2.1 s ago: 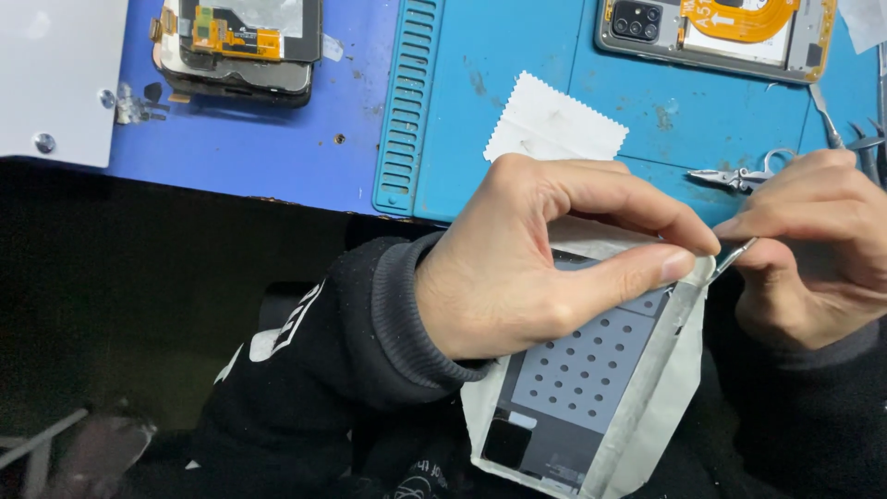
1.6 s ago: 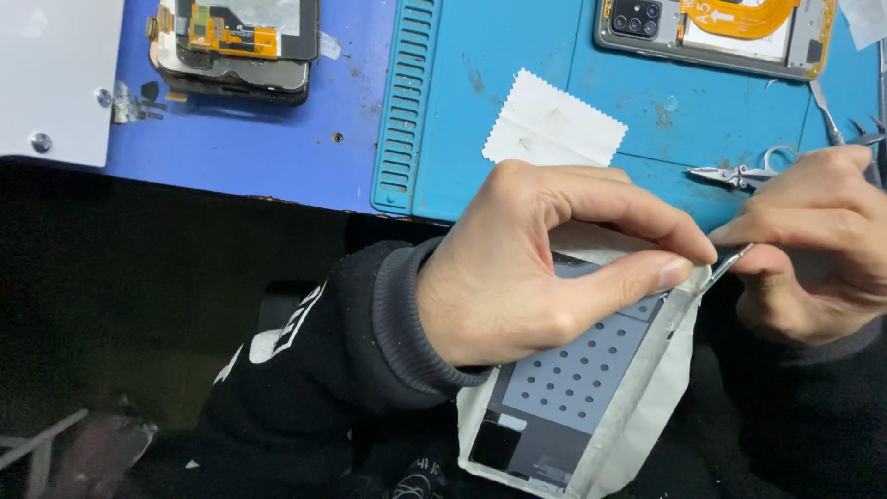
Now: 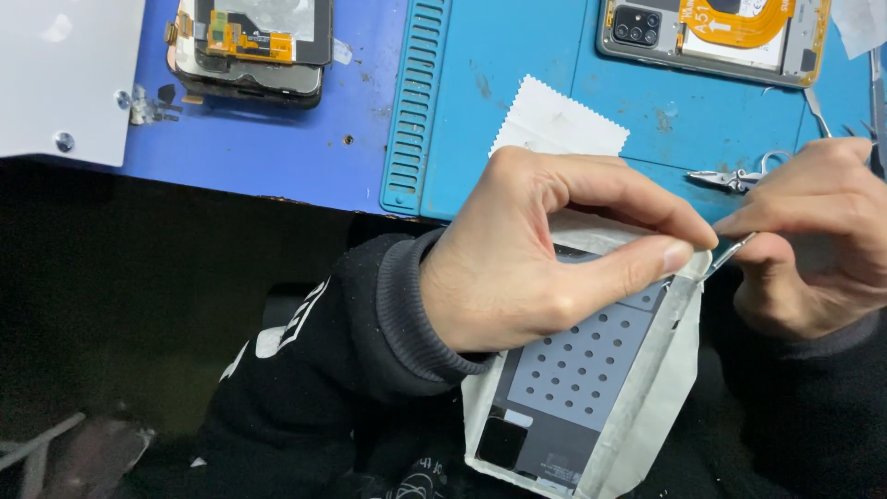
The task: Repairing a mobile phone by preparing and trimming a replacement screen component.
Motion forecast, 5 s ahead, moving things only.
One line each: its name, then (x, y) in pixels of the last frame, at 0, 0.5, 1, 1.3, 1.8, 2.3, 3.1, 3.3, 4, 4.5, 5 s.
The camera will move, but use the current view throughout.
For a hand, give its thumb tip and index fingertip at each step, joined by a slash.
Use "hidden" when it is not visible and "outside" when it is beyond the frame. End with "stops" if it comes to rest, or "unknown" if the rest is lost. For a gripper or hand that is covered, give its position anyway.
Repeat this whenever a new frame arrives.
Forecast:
phone back cover with white film edges: (582, 360) (580, 357) (581, 365) (576, 360) (580, 361) (573, 354) (572, 345) (578, 339) (652, 253) (686, 308) (679, 327)
flat-handled metal craft knife: (740, 245) (775, 247) (738, 258) (768, 260) (735, 258) (734, 267) (733, 256) (876, 196) outside (879, 203) (843, 230)
left hand: (674, 259)/(700, 241) (676, 261)/(698, 250) (681, 267)/(699, 257) (675, 258)/(694, 244) (677, 258)/(699, 241) (666, 251)/(688, 238) (670, 246)/(691, 231) (669, 242)/(686, 232) (694, 225)/(714, 165) (717, 256)/(741, 202) (718, 274)/(747, 227)
right hand: (728, 240)/(747, 226) (767, 242)/(764, 231) (730, 249)/(744, 233) (765, 252)/(764, 240) (719, 250)/(744, 233) (728, 257)/(755, 241) (721, 246)/(745, 237) (877, 216)/(823, 200) (769, 165)/(760, 178) (884, 190)/(864, 180) (838, 220)/(853, 192)

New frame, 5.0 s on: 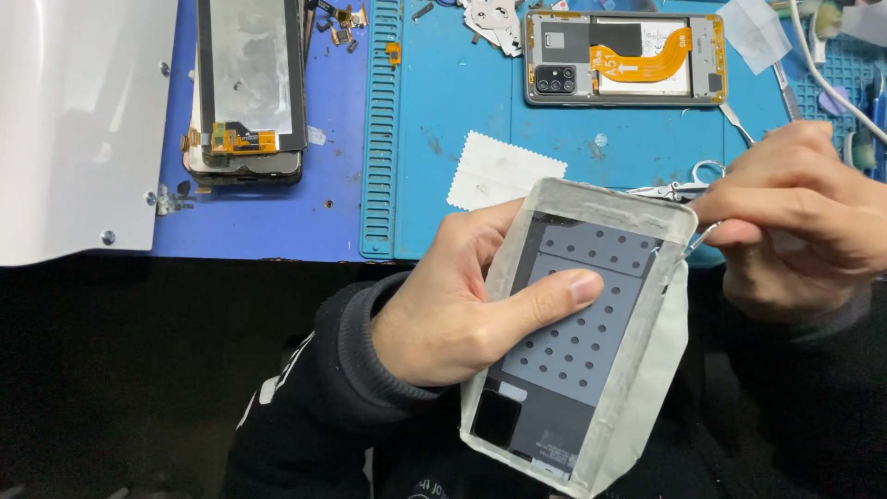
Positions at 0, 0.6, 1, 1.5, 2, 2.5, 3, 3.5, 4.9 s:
flat-handled metal craft knife: (707, 234) (742, 248) (711, 260) (735, 222) (688, 264) (736, 250) (691, 266) (713, 260) hidden
left hand: (589, 288)/(614, 246) (587, 299)/(610, 253) (595, 307)/(615, 269) (576, 286)/(600, 235) (586, 292)/(602, 252) (577, 282)/(598, 234) (582, 295)/(602, 256) (576, 283)/(592, 244) (584, 296)/(602, 252)
right hand: (698, 227)/(707, 203) (757, 236)/(742, 203) (699, 254)/(711, 221) (737, 219)/(735, 200) (682, 250)/(694, 220) (747, 237)/(732, 202) (683, 258)/(693, 223) (708, 265)/(702, 217) (658, 264)/(670, 234)

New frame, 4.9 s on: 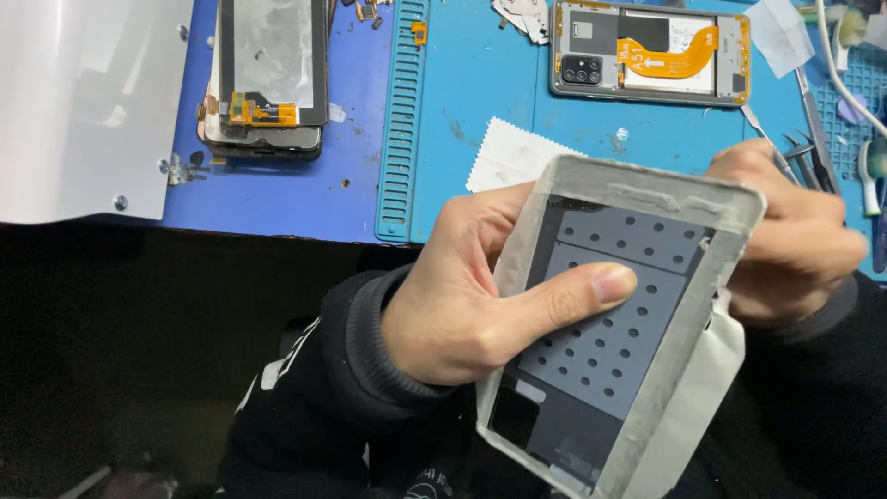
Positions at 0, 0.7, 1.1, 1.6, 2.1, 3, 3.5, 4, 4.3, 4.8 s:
phone back cover with white film edges: (615, 326) (607, 319) (595, 305) (597, 294) (592, 285) (589, 279) (583, 280) (582, 279) (584, 283) (568, 275)
flat-handled metal craft knife: hidden hidden (760, 233) (733, 228) (708, 223) (695, 237) (754, 207) (686, 256) (680, 266) (697, 224)
left hand: (614, 283)/(631, 242) (612, 270)/(626, 236) (604, 264)/(617, 227) (599, 255)/(616, 212) (601, 255)/(615, 208) (595, 247)/(611, 202) (588, 244)/(602, 201) (594, 253)/(608, 205) (594, 256)/(610, 210) (575, 237)/(591, 194)
right hand: (678, 261)/(691, 232) (687, 261)/(701, 226) (758, 227)/(745, 195) (676, 255)/(693, 229) (682, 225)/(704, 196) (672, 233)/(693, 206) (716, 221)/(726, 205) (667, 272)/(678, 227) (669, 278)/(676, 239) (700, 216)/(705, 205)

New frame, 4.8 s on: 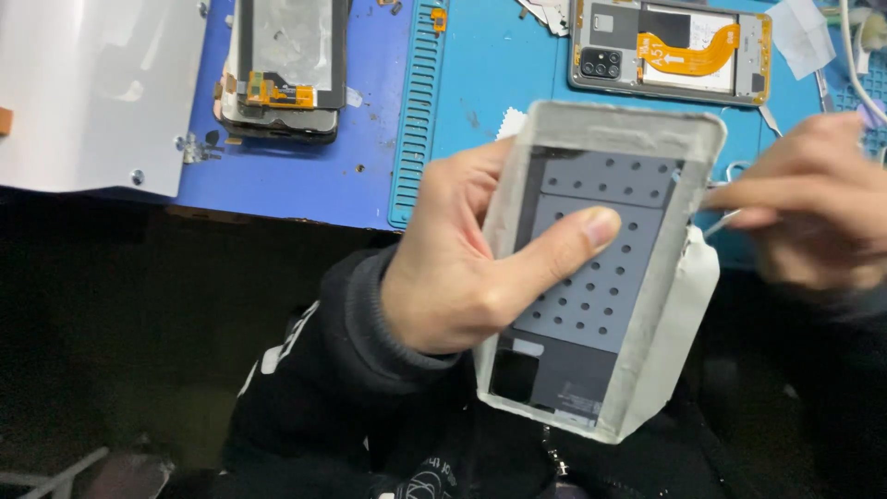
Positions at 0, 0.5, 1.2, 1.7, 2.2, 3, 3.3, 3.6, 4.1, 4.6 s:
phone back cover with white film edges: (597, 268) (607, 271) (587, 259) (605, 267) (594, 247) (595, 237) (562, 181) (602, 142) (613, 99) (529, 42)
flat-handled metal craft knife: (721, 225) (705, 255) (775, 234) (698, 258) (796, 184) (813, 138) (820, 119) (743, 185) (696, 161) (646, 137)
left hand: (608, 228)/(624, 186) (620, 239)/(633, 198) (601, 222)/(614, 180) (619, 230)/(631, 187) (604, 216)/(616, 170) (599, 203)/(615, 155) (573, 149)/(579, 112) (605, 153)/(599, 99) (604, 180)/(609, 139) (509, 105)/(520, 66)
right hand: (725, 217)/(730, 205) (684, 265)/(702, 219) (742, 232)/(733, 202) (687, 269)/(698, 219) (779, 187)/(754, 182) (697, 231)/(703, 206) (808, 154)/(775, 146) (658, 238)/(656, 204) (725, 206)/(718, 166) (685, 168)/(664, 111)

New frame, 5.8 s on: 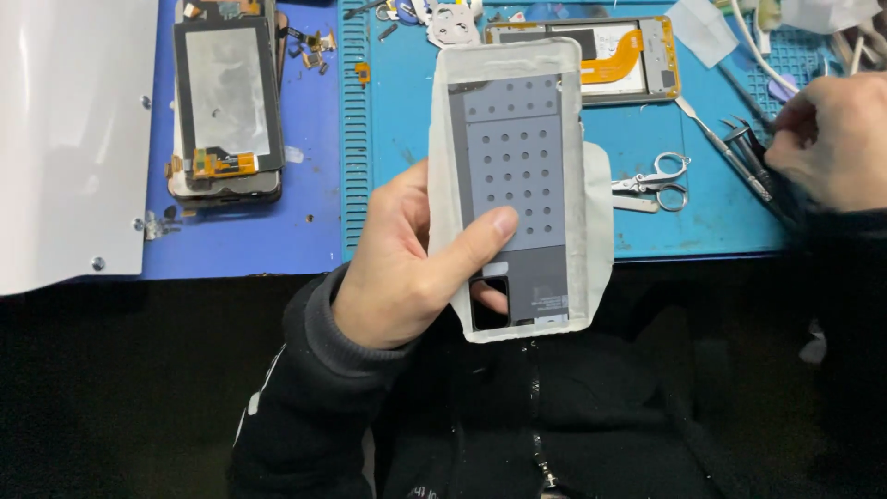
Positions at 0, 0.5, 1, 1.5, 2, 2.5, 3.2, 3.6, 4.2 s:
phone back cover with white film edges: (513, 187) (520, 191) (547, 211) (545, 217) (551, 232) (556, 246) (574, 249) (573, 249) (583, 235)
slim steel scalpel: (755, 108) (740, 130) (720, 158) (693, 197) (683, 190) (663, 229) (688, 244) (678, 264) hidden
small translucent white film scrap: (701, 30) (693, 60) (680, 103) stops
left hand: (504, 219)/(515, 177) (506, 230)/(506, 148) (529, 238)/(529, 153) (527, 245)/(527, 159) (530, 251)/(543, 170) (526, 251)/(546, 175) (543, 271)/(559, 186) (543, 273)/(557, 183) (551, 282)/(558, 189)

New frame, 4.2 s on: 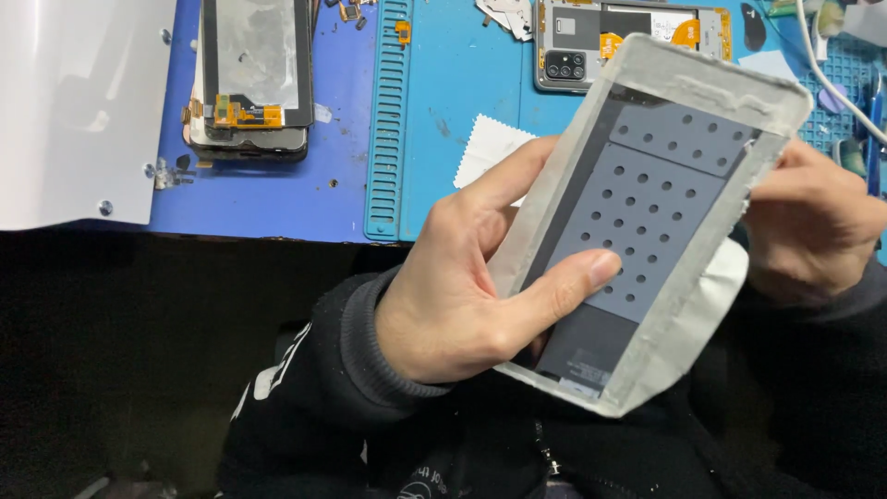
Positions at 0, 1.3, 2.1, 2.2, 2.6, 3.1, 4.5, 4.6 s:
phone back cover with white film edges: (642, 225) (628, 223) (653, 237) (642, 229) (527, 122) (489, 103) (501, 107) (507, 110)
flat-handled metal craft knife: (670, 205) (670, 205) (670, 205) (670, 205) (670, 205) (676, 189) (683, 180) (715, 164)
slim steel scalpel: hidden (774, 210) (786, 213) (788, 213) (807, 109) (809, 138) stops
left hand: (600, 277)/(614, 168) (594, 272)/(598, 167) (607, 278)/(610, 174) (604, 273)/(606, 169) (529, 172)/(487, 61) (524, 155)/(518, 111) (533, 167)/(536, 152) (532, 167)/(532, 163)
right hand: (730, 194)/(737, 185) (753, 212)/(741, 195) (708, 223)/(728, 194) (716, 211)/(722, 188) (798, 162)/(796, 150) (660, 199)/(665, 173) (675, 204)/(670, 171) (671, 207)/(678, 170)

